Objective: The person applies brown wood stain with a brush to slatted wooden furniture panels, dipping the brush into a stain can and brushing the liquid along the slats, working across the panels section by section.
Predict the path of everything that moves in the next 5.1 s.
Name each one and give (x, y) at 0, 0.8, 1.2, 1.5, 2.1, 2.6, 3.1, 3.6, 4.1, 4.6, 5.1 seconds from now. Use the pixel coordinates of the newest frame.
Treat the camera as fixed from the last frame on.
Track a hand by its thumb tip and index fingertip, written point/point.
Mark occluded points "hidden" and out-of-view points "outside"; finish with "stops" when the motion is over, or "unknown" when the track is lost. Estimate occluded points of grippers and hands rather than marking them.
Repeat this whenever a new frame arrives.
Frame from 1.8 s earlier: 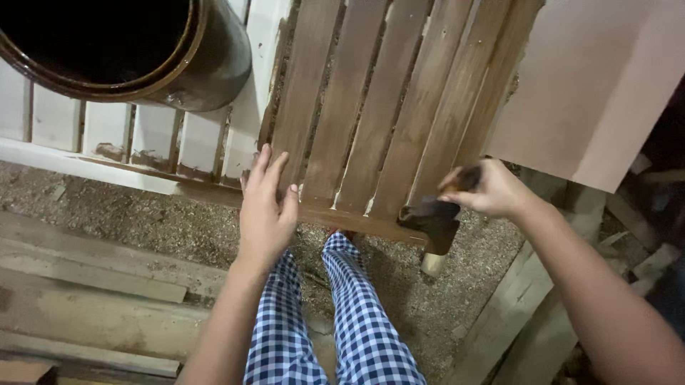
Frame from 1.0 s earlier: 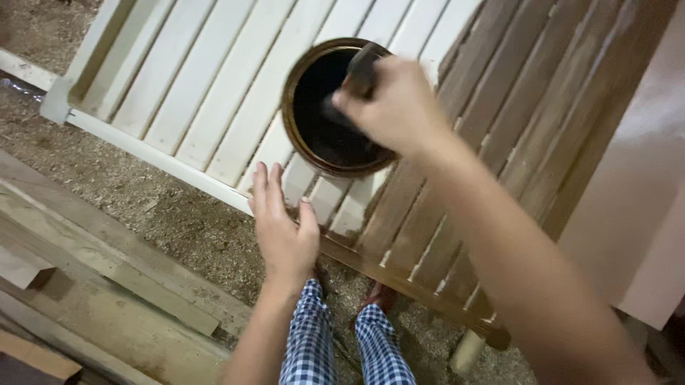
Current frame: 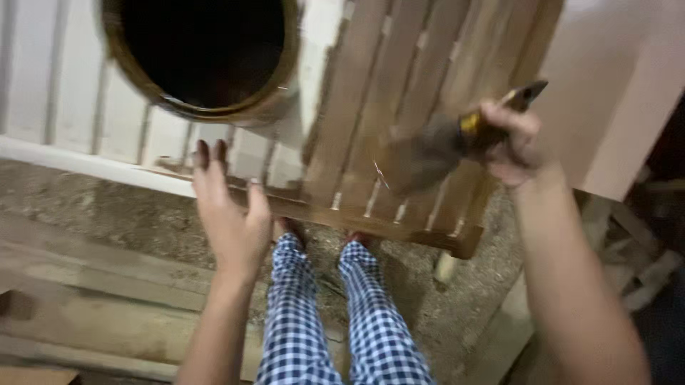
paintbrush with cloth-wrapped head and yellow-black handle: (460, 137) (431, 212) (421, 229) (433, 226) (447, 189) (474, 182) (488, 152) (465, 202) (465, 165) (469, 240) (474, 225)
left hand: (252, 182)/(219, 142) (330, 193)/(305, 156) (331, 195)/(304, 160) (318, 193)/(289, 158) (328, 204)/(300, 169) (327, 206)/(303, 171) (343, 199)/(321, 163) (354, 200)/(334, 164) (367, 195)/(351, 157) (377, 200)/(359, 162) (364, 200)/(345, 162)
right hand: (484, 111)/(472, 113) (431, 209)/(431, 198) (431, 226)/(426, 221) (429, 223)/(428, 219) (438, 184)/(447, 176) (477, 181)/(482, 173) (491, 137)/(489, 137) (465, 204)/(471, 200) (460, 178)/(464, 171) (466, 242)/(469, 243) (478, 221)/(477, 217)

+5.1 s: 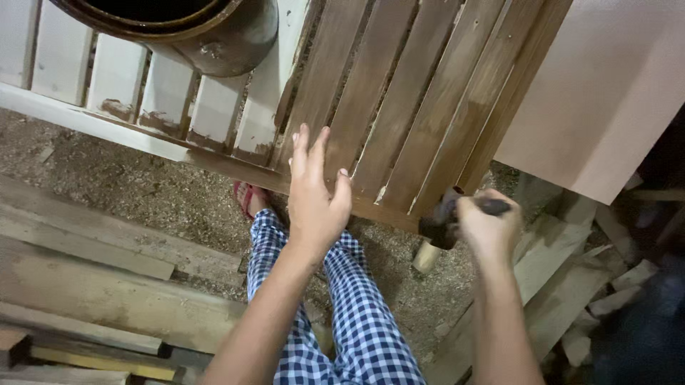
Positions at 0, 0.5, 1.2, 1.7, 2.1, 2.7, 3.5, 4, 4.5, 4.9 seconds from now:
paintbrush with cloth-wrapped head and yellow-black handle: (458, 214) (468, 239) (404, 243) (399, 235) (420, 226) (248, 169) (460, 147) (329, 19) outside outside
left hand: (341, 174)/(323, 129) (355, 177)/(340, 134) (319, 163)/(301, 119) (214, 155)/(177, 116) (220, 181)/(189, 145) (141, 209)/(85, 177) (130, 166)/(114, 111) outside outside outside
right hand: (463, 209)/(462, 206) (481, 245)/(483, 238) (390, 254)/(391, 253) (404, 242)/(401, 235) (431, 227)/(432, 222) (253, 180)/(251, 165) (464, 156)/(471, 151) (363, 4)/(371, 12) outside outside

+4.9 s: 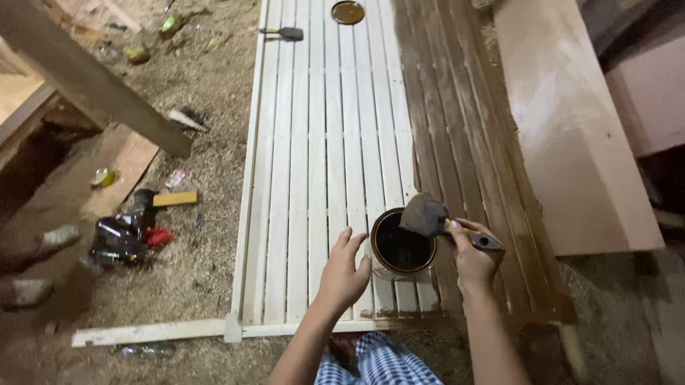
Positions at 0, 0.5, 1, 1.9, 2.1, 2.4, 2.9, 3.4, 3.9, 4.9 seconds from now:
paintbrush with cloth-wrapped head and yellow-black handle: (446, 226) (479, 258) (464, 256) (465, 243) (456, 240) (397, 241) (371, 242) (406, 245) (383, 238) (454, 224)
open can of brown wood stain: (402, 243) (402, 243) (403, 244) (380, 250) (372, 248) (372, 248) (372, 248) (372, 249) (333, 235) (316, 221)
left hand: (367, 257)/(362, 234) (373, 249)/(362, 227) (381, 260)/(367, 244) (359, 259)/(345, 252) (350, 254)/(340, 245) (353, 249)/(334, 244) (357, 269)/(345, 264) (354, 267)/(336, 262) (315, 251)/(297, 245) (358, 292)/(345, 273)
right hand: (456, 223)/(457, 222) (491, 260)/(494, 263) (480, 261)/(482, 264) (479, 242)/(480, 244) (472, 239)/(472, 241) (394, 241)/(396, 236) (359, 242)/(369, 235) (408, 242)/(408, 238) (386, 232)/(386, 230) (460, 213)/(459, 213)

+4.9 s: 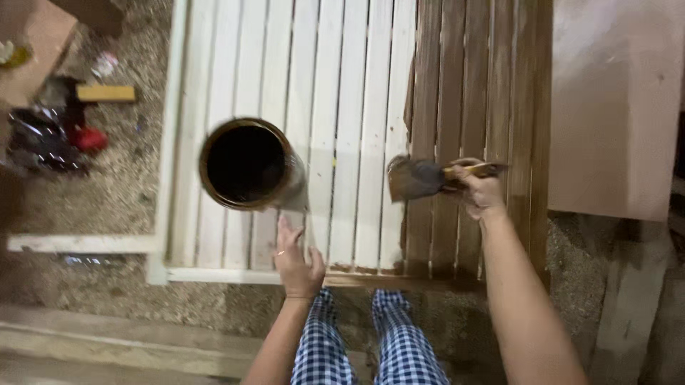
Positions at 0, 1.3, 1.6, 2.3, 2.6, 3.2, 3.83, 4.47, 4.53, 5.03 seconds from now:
paintbrush with cloth-wrapped head and yellow-black handle: (441, 178) (400, 211) (402, 210) (401, 262) (407, 236) (396, 240) (404, 182) (405, 173) (406, 167) (406, 53)
left hand: (310, 245)/(295, 222) (324, 209)/(292, 192) (323, 198)/(293, 178) (311, 214)/(295, 189) (321, 212)/(298, 193) (324, 213)/(298, 192) (336, 190)/(323, 167) (347, 137)/(332, 114) (347, 137)/(332, 115) (345, 144)/(331, 121)
right hand: (452, 165)/(451, 163) (403, 214)/(399, 209) (403, 210)/(397, 201) (402, 263)/(398, 257) (412, 239)/(408, 231) (399, 236)/(397, 228) (408, 182)/(410, 168) (405, 176)/(403, 172) (406, 172)/(403, 167) (401, 54)/(400, 49)

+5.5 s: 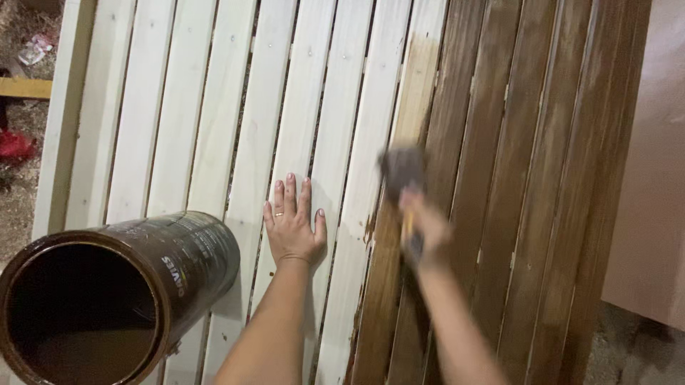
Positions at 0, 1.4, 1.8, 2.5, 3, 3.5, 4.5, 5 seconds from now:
paintbrush with cloth-wrapped head and yellow-black handle: (408, 201) (425, 246) (461, 67) (456, 131) (432, 226) (405, 379) (86, 251) (83, 201)
left hand: (319, 214)/(304, 178) (319, 216)/(305, 180) (317, 216)/(303, 179) (318, 214)/(304, 178) (318, 208)/(303, 173) (312, 215)/(300, 181) (283, 250)/(270, 225) (244, 252)/(228, 226)
right hand: (413, 207)/(407, 202) (442, 242)/(444, 234) (477, 58)/(490, 59) (481, 110)/(472, 116) (451, 230)/(453, 227) (412, 378)/(410, 369) (101, 275)/(91, 260) (63, 194)/(78, 182)

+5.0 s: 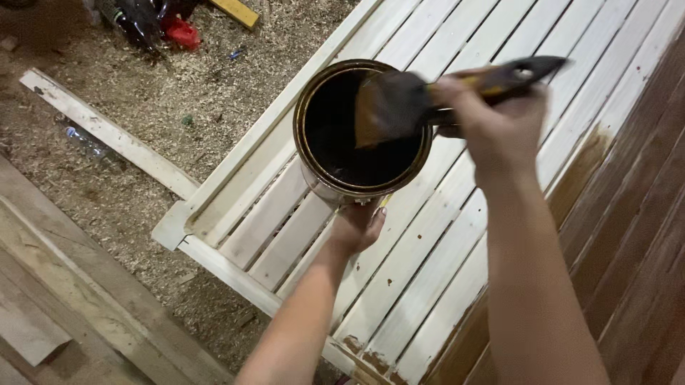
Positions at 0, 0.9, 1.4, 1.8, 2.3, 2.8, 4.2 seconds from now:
paintbrush with cloth-wrapped head and yellow-black handle: (441, 98) (471, 318) (556, 201) (468, 285) (494, 250) outside (455, 322)
left hand: (385, 211)/(386, 184) (388, 222)/(400, 193) (382, 214)/(383, 181) (381, 215)/(381, 183) (385, 209)/(386, 177) (363, 242)/(368, 210) (366, 243)/(371, 209)
right hand: (444, 87)/(448, 85) (486, 313)/(482, 309) (549, 201)/(557, 190) (489, 299)/(477, 282) (490, 265)/(488, 257) outside (456, 331)/(452, 319)

